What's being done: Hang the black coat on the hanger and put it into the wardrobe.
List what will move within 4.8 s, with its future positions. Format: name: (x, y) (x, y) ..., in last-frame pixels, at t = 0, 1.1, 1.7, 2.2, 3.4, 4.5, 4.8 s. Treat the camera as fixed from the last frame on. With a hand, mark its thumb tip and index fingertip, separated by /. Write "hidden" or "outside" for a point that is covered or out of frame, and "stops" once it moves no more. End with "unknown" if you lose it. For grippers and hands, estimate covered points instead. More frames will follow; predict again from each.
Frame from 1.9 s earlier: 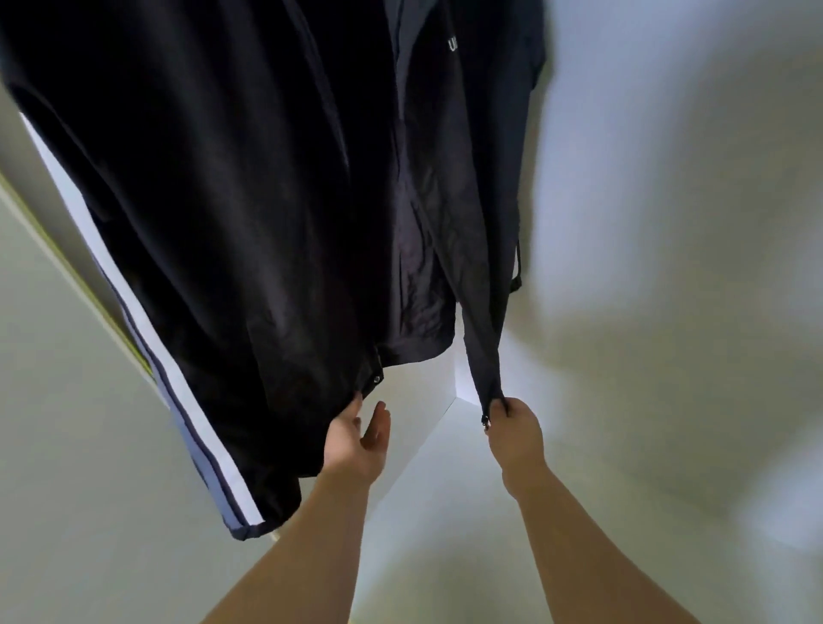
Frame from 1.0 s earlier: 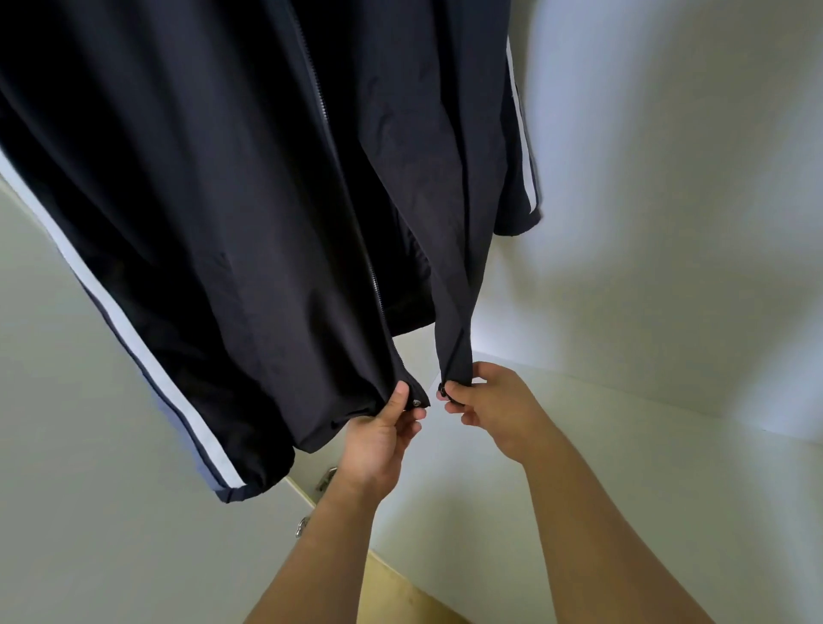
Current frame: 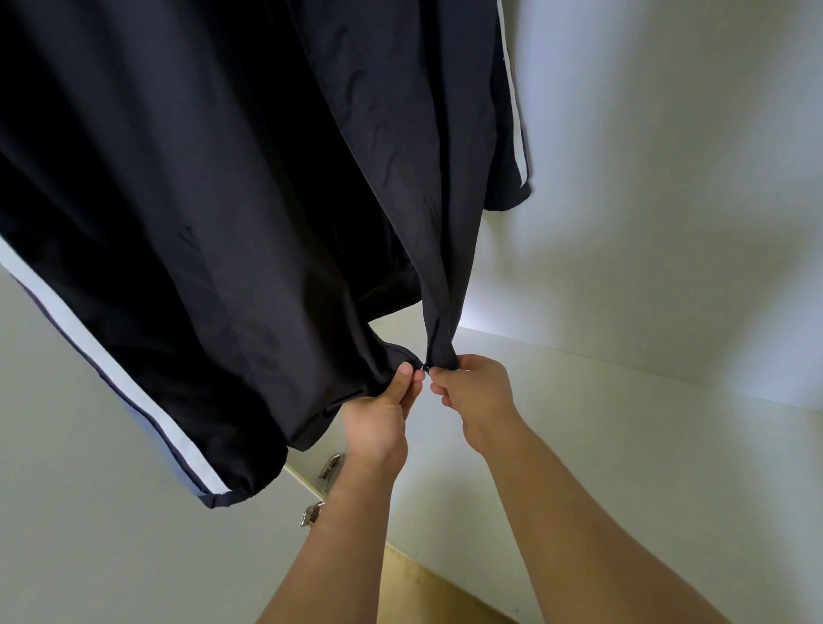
black coat with striped sleeves: (296, 109) (309, 117) (311, 112) (307, 120) (282, 120) (271, 112) (255, 88)
left hand: (411, 371)/(409, 372) (415, 366)/(412, 364) (418, 372)/(413, 367) (412, 366)/(405, 387) (394, 369)/(399, 378) (384, 385)/(387, 398) (387, 341)/(377, 338)
right hand: (434, 362)/(440, 362) (434, 358)/(440, 356) (435, 361)/(438, 355) (429, 371)/(433, 368) (407, 379)/(408, 356) (414, 306)/(419, 306) (391, 297)/(405, 300)

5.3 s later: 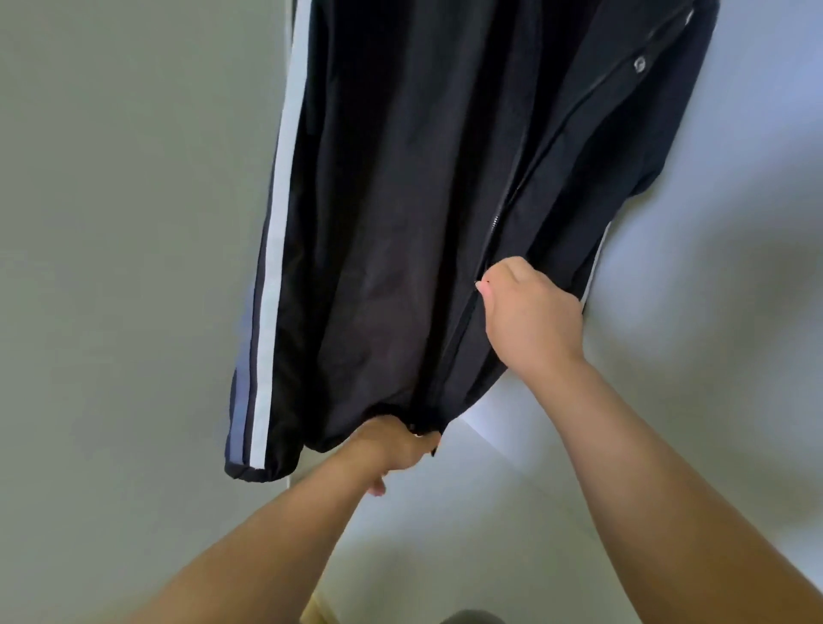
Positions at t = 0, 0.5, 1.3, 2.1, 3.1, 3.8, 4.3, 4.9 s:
black coat with striped sleeves: (450, 167) (477, 162) (512, 157) (535, 157) (530, 101) (528, 86) (527, 92) (529, 103)
left hand: (436, 423)/(409, 451) (486, 296)/(461, 317) (529, 170)/(511, 183) outside outside outside outside outside
right hand: (491, 285)/(498, 295) (505, 264)/(509, 271) outside outside outside outside outside (561, 8)/outside

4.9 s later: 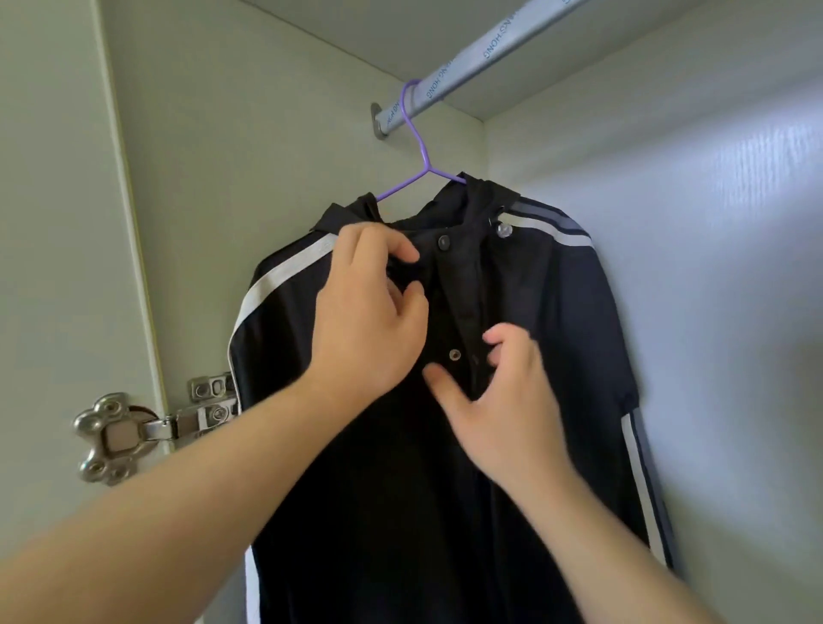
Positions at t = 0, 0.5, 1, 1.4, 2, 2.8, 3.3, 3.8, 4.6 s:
black coat with striped sleeves: (431, 463) (429, 454) (426, 452) (416, 453) (430, 432) (435, 502) (432, 502) (421, 504) (426, 511)
left hand: (412, 289)/(415, 261) (424, 338)/(429, 345) (437, 329)/(441, 343) (425, 317)/(431, 337) (444, 519)/(445, 555) outside outside outside outside
right hand: (429, 369)/(484, 330) (445, 373)/(458, 352) (442, 358)/(453, 346) (448, 352)/(444, 348) (463, 589)/(500, 547) outside outside outside outside

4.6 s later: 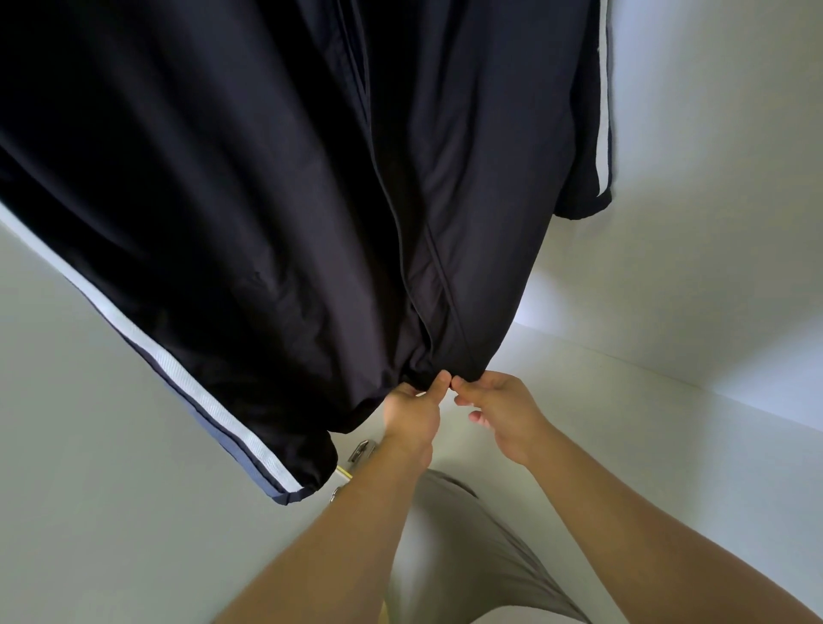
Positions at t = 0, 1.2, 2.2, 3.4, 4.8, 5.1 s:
black coat with striped sleeves: (341, 129) (309, 90) (314, 72) outside outside outside
left hand: (444, 368)/(436, 387) (339, 411)/(332, 413) (384, 390)/(389, 401) unknown
right hand: (453, 374)/(452, 377) (546, 251)/(536, 233) (577, 209)/(589, 221) unknown

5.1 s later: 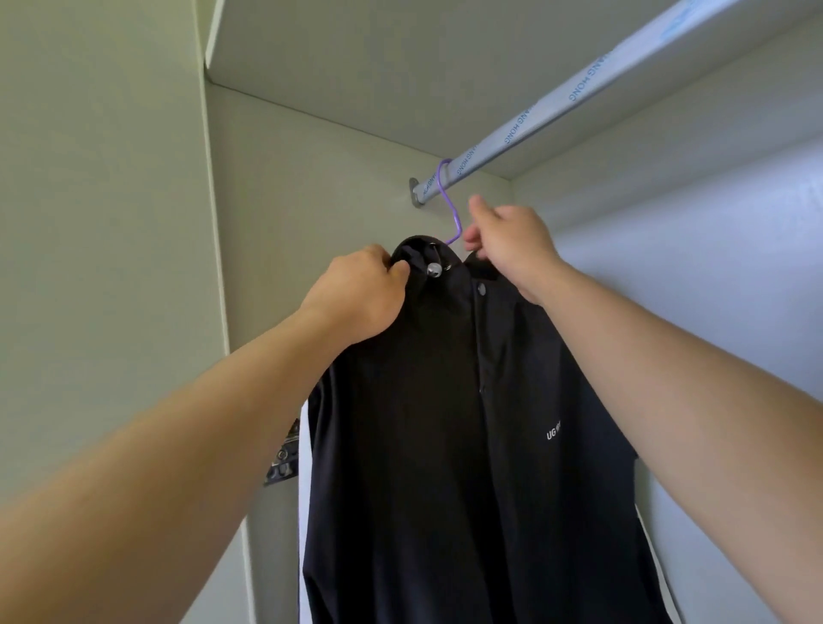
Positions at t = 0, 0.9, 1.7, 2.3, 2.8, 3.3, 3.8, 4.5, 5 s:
black coat with striped sleeves: (469, 463) (486, 431) (494, 420) (495, 417) (497, 425) (479, 417) (473, 418) (476, 399) (474, 395)
left hand: (401, 257)/(387, 268) (521, 276)/(501, 269) (519, 226)/(513, 237) (499, 222)/(495, 207) (516, 246)/(537, 240) (473, 213)/(465, 215) (390, 260)/(419, 272) (383, 258)/(416, 244) (467, 237)/(443, 265)
right hand: (475, 195)/(464, 240) (565, 281)/(569, 264) (593, 289)/(575, 277) (627, 284)/(630, 288) (608, 265)/(605, 263) (555, 236)/(544, 263) (529, 249)/(502, 251) (514, 251)/(498, 257) (486, 266)/(504, 279)

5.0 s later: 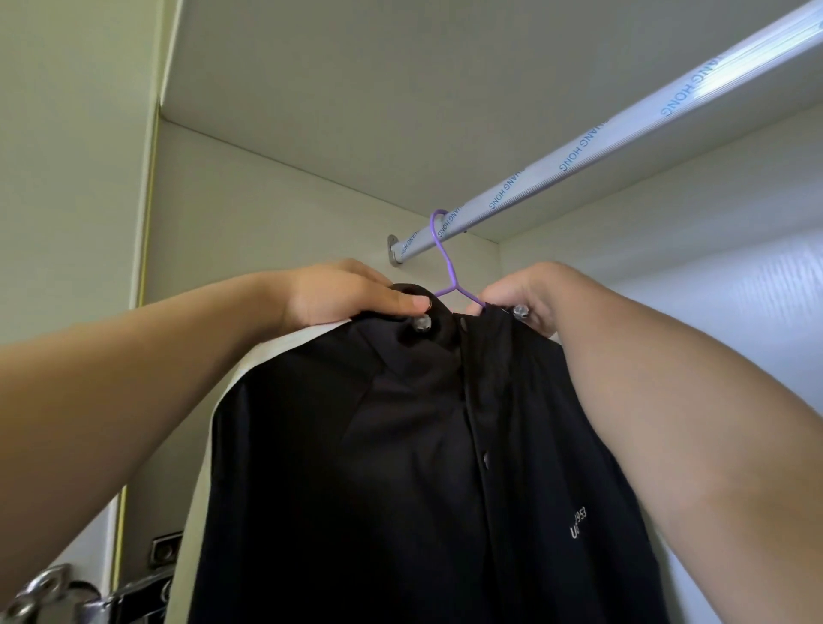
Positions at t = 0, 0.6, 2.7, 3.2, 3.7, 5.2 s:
black coat with striped sleeves: (444, 502) (440, 540) (341, 331) (376, 386) (371, 450) (479, 317)
left hand: (441, 313)/(414, 339) (379, 341)/(328, 367) (342, 312)/(338, 306) (311, 335)/(278, 380) (328, 328)/(285, 349) unknown
right hand: (467, 336)/(487, 354) (499, 322)/(509, 325) unknown

